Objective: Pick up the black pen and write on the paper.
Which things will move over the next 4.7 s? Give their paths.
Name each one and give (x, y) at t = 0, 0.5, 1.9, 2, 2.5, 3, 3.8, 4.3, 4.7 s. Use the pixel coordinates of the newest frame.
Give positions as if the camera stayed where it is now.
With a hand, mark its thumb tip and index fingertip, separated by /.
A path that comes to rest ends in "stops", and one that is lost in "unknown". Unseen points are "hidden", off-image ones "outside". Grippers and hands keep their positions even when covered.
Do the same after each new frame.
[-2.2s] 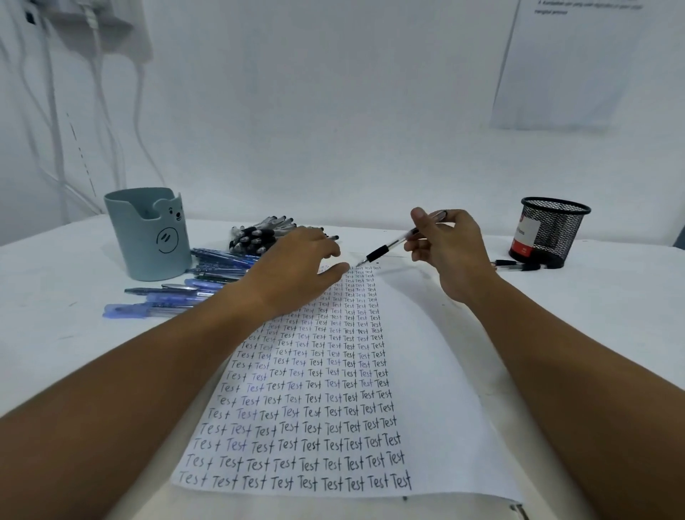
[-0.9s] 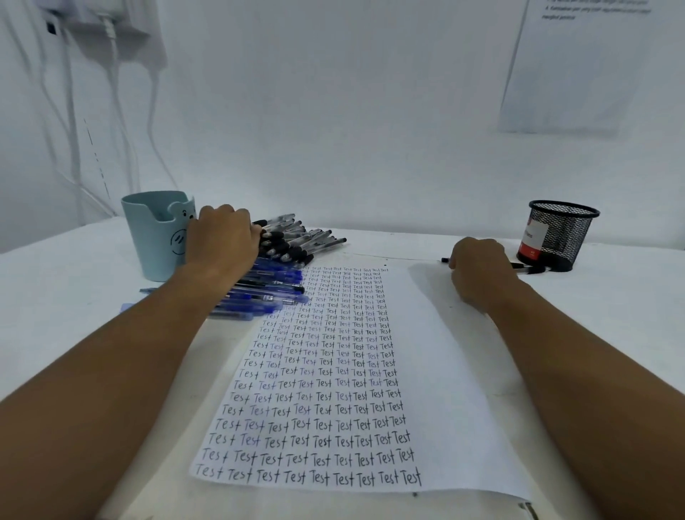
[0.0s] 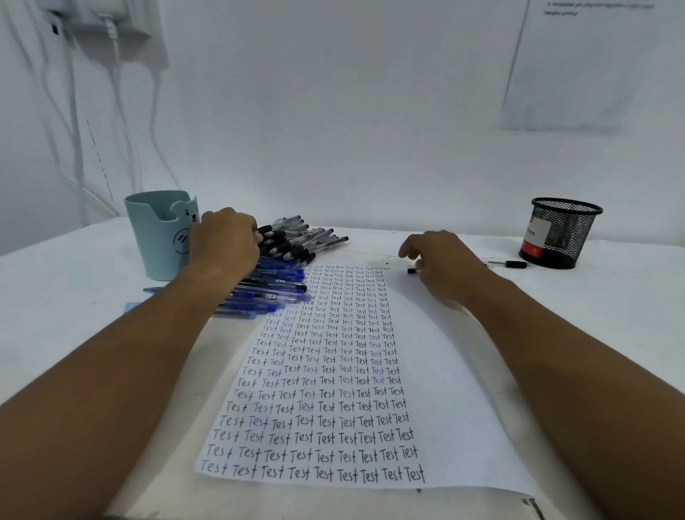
black pen with clear barrel: (449, 270) (449, 272) (419, 234) stops
left hand: (256, 228)/(249, 231) (255, 235)/(251, 222) (361, 289)/(364, 284) (362, 289)/(364, 283) (361, 289)/(364, 283) (361, 288)/(364, 283) stops
right hand: (424, 259)/(402, 250) (442, 267)/(430, 265) (401, 244)/(419, 229) (395, 247)/(406, 238) (393, 261)/(406, 246) (390, 260)/(404, 248) (395, 262)/(407, 247) stops

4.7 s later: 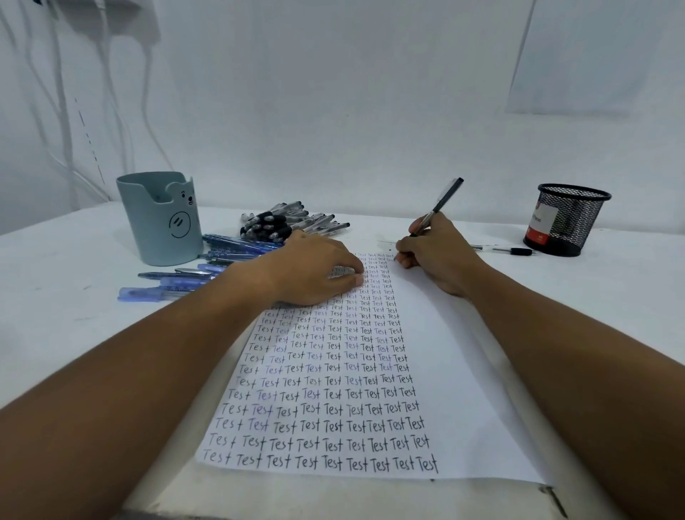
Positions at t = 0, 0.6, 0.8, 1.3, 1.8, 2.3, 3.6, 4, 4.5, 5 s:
black pen with clear barrel: (429, 218) (438, 217) (437, 218) (409, 222) (389, 226) (282, 213) hidden hidden hidden hidden
black pen with clear barrel: (496, 250) (496, 250) (496, 250) (496, 250) (496, 250) (492, 249) (444, 224) (451, 230) (434, 219) (427, 220)
left hand: (364, 276)/(364, 274) (365, 276)/(360, 275) (356, 267)/(356, 260) (363, 252)/(350, 240) (361, 246)/(345, 253) (285, 207)/(266, 217) (339, 246)/(327, 237) (358, 268)/(355, 259) (365, 277)/(367, 271) (363, 278)/(365, 273)
right hand: (402, 247)/(414, 233) (431, 212)/(435, 212) (440, 205)/(445, 207) (424, 199)/(430, 207) (400, 201)/(403, 212) (477, 255)/(473, 253) (442, 200)/(435, 165) (441, 204)/(446, 182) (431, 203)/(438, 210) (399, 252)/(413, 231)

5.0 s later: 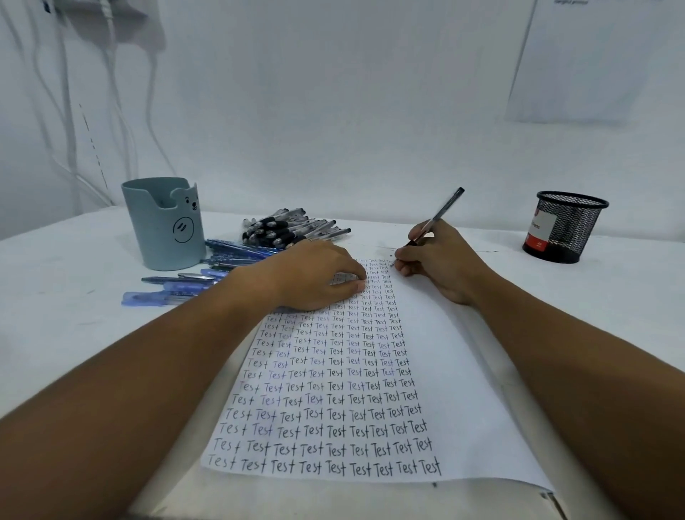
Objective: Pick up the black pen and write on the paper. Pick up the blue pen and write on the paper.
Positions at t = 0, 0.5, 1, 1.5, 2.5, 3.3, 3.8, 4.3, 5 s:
black pen with clear barrel: (428, 226) (426, 226) (433, 227) (430, 225) (433, 227) (444, 216) (420, 214) (347, 212) (285, 218)
left hand: (365, 283)/(366, 278) (365, 283)/(367, 278) (365, 284)/(366, 277) (365, 283)/(365, 279) (365, 282)/(367, 277) (346, 252)/(340, 252) (361, 256)/(352, 247) (334, 219)/(318, 234) (283, 216)/(265, 226)
right hand: (400, 257)/(413, 237) (397, 257)/(411, 240) (402, 257)/(417, 240) (402, 257)/(417, 240) (403, 256)/(418, 241) (439, 198)/(439, 200) (411, 204)/(409, 216) (393, 208)/(391, 223) (395, 217)/(391, 225)

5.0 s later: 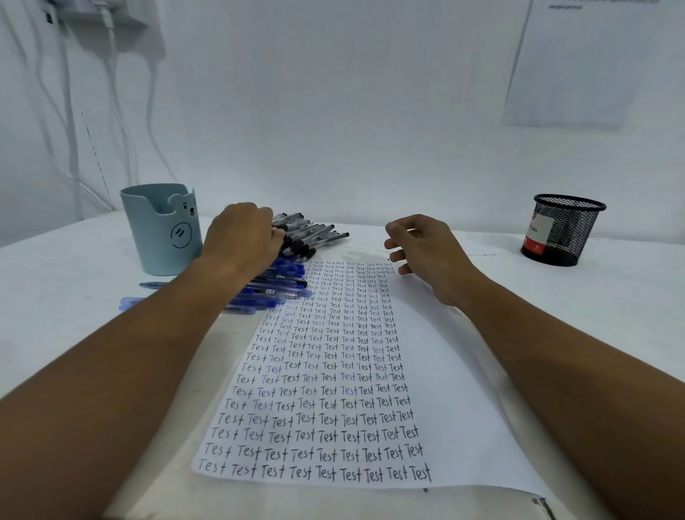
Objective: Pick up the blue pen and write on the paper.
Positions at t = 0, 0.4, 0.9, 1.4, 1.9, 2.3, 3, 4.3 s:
blue retractable pen: hidden hidden (272, 269) (287, 259) (323, 250) (344, 231) (452, 246) (426, 232)
left hand: (280, 221)/(263, 231) (279, 215)/(269, 221) (277, 267)/(288, 262) (299, 252)/(305, 256) (330, 256)/(331, 248) (335, 243)/(329, 251) (358, 266)/(359, 257) (361, 290)/(365, 283)
right hand: (391, 221)/(388, 229) (386, 229)/(384, 237) (373, 257)/(368, 254) (356, 253)/(354, 245) (362, 241)/(359, 240) (374, 222)/(373, 208) (451, 220)/(450, 210) (396, 265)/(409, 246)

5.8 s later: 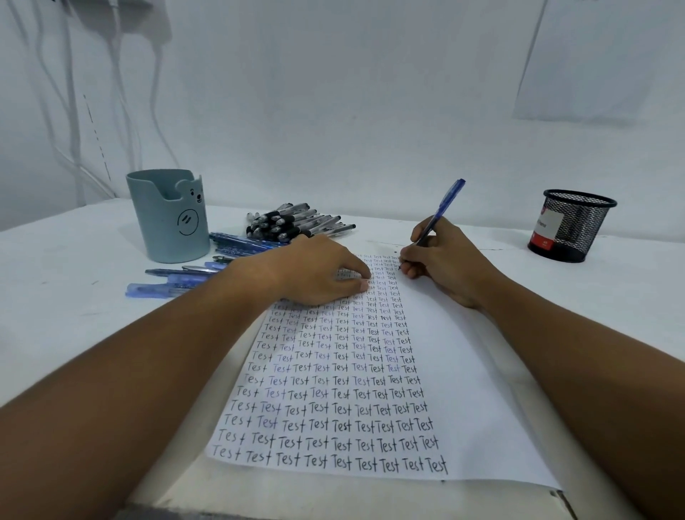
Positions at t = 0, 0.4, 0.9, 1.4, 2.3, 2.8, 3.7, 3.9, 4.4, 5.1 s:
blue retractable pen: (432, 223) (434, 223) (438, 222) (436, 223) (444, 215) (455, 213) (464, 246) (463, 246) hidden hidden
slim blue stick pen: hidden hidden hidden hidden hidden hidden (336, 249) (325, 244) (341, 243) (371, 221)
left hand: (370, 282)/(374, 275) (371, 281)/(374, 273) (371, 281)/(375, 274) (369, 285)/(372, 277) (322, 280)/(322, 275) (323, 287)/(325, 282) (383, 246)/(386, 242) (364, 241)/(381, 236) (370, 244)/(363, 239) (360, 226)/(359, 234)
right hand: (406, 254)/(416, 240) (407, 255)/(418, 240) (409, 254)/(422, 238) (409, 255)/(419, 242) (445, 183)/(426, 201) (446, 193)/(449, 198) (466, 251)/(471, 253) (464, 252)/(469, 248) (387, 235)/(385, 242) (410, 208)/(398, 207)

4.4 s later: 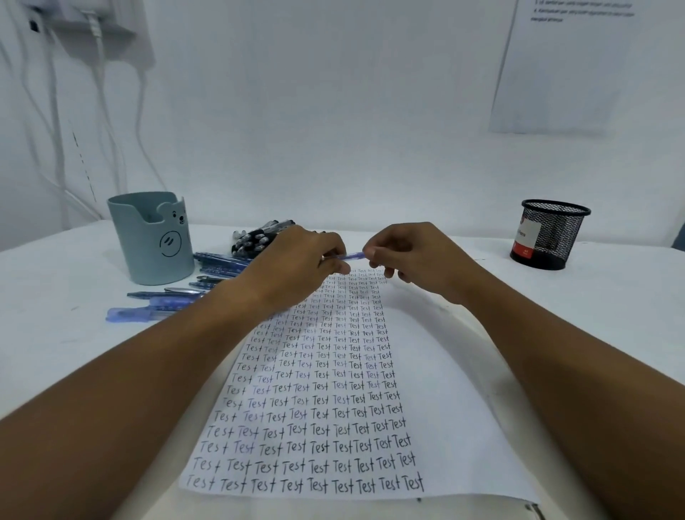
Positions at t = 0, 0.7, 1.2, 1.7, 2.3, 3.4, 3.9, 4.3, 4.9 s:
slim blue stick pen: (323, 259) (352, 237) (366, 231) (424, 240) stops
left hand: (351, 260)/(345, 255) (341, 243)/(341, 250) (354, 234)/(351, 235) (353, 277)/(345, 278) (361, 297)/(352, 291) (357, 299)/(350, 292) (357, 298)/(351, 293) (358, 298)/(351, 292) (356, 297)/(352, 283)
right hand: (368, 251)/(366, 257) (389, 223)/(378, 222) (392, 214)/(386, 219) (406, 238)/(413, 241) (390, 273)/(406, 252) stops

